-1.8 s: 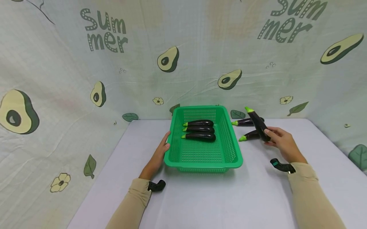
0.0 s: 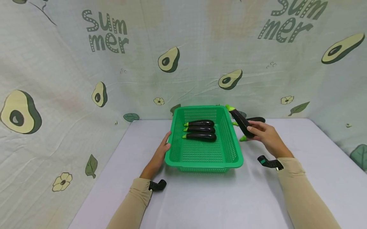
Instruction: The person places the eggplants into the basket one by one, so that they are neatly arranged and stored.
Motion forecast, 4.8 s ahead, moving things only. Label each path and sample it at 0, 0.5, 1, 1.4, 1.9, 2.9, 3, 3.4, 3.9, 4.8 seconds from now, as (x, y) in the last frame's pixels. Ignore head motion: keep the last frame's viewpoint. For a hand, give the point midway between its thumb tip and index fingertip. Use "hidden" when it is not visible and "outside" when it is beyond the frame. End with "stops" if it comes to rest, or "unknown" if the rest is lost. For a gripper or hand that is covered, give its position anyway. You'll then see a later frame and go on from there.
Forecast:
dark purple eggplant with green stem: (241, 122) (236, 120) (234, 119) (231, 117) (227, 115) (213, 118) (212, 118) (209, 121) (205, 123) (203, 124)
right hand: (251, 125) (249, 123) (245, 121) (242, 120) (238, 118) (226, 120) (225, 120) (222, 121) (218, 122) (213, 124)

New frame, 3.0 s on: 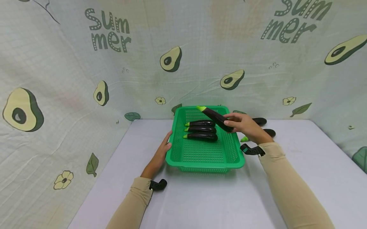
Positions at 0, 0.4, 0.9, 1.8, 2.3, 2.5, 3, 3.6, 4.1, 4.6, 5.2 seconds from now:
dark purple eggplant with green stem: (216, 118) (213, 120) (210, 122) (207, 124) (203, 130) (203, 131) (203, 134) (205, 139) (203, 140) (202, 151) (202, 151)
right hand: (226, 120) (223, 122) (219, 122) (215, 124) (211, 129) (211, 129) (211, 131) (212, 133) (211, 135) (211, 134) (221, 120)

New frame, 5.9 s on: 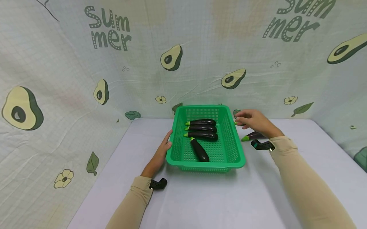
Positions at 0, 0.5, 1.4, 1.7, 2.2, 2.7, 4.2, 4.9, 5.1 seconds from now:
dark purple eggplant with green stem: (256, 135) (256, 135) (256, 135) (256, 135) (256, 135) (256, 135) (259, 131) (260, 128) (259, 127)
right hand: (239, 118) (250, 118) (260, 123) (263, 123) (271, 124) (272, 128) (269, 133) stops

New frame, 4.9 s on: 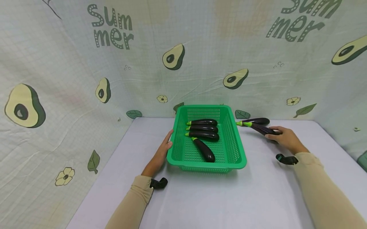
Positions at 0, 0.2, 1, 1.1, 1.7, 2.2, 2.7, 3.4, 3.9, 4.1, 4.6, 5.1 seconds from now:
dark purple eggplant with green stem: (262, 129) (261, 128) (260, 127) (260, 127) (258, 124) (253, 121) (245, 120) (239, 120) (232, 118) (228, 119) (215, 121) (208, 124)
right hand: (271, 132) (270, 131) (268, 129) (267, 130) (266, 127) (261, 124) (254, 124) (246, 123) (239, 122) (236, 123) (224, 124) (217, 127)

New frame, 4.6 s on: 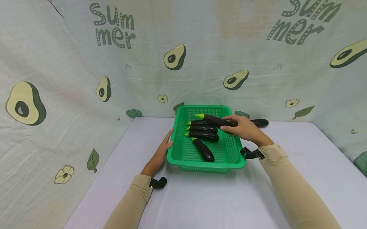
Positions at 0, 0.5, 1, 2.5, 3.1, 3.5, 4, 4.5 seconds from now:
dark purple eggplant with green stem: (216, 121) (208, 125) (207, 128) (205, 136) (203, 136) (201, 137) (202, 142) (202, 142)
right hand: (224, 124) (217, 127) (215, 129) (213, 135) (209, 137) (207, 139) (208, 137) (212, 128)

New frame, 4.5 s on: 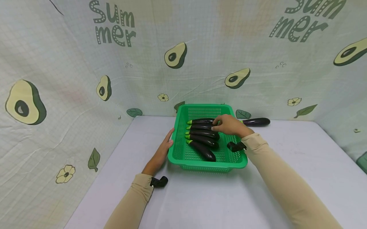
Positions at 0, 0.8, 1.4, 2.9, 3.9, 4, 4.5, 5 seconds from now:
right hand: (214, 128) (229, 118) (245, 117) (266, 123) (267, 122) (266, 122) (263, 120) (261, 122)

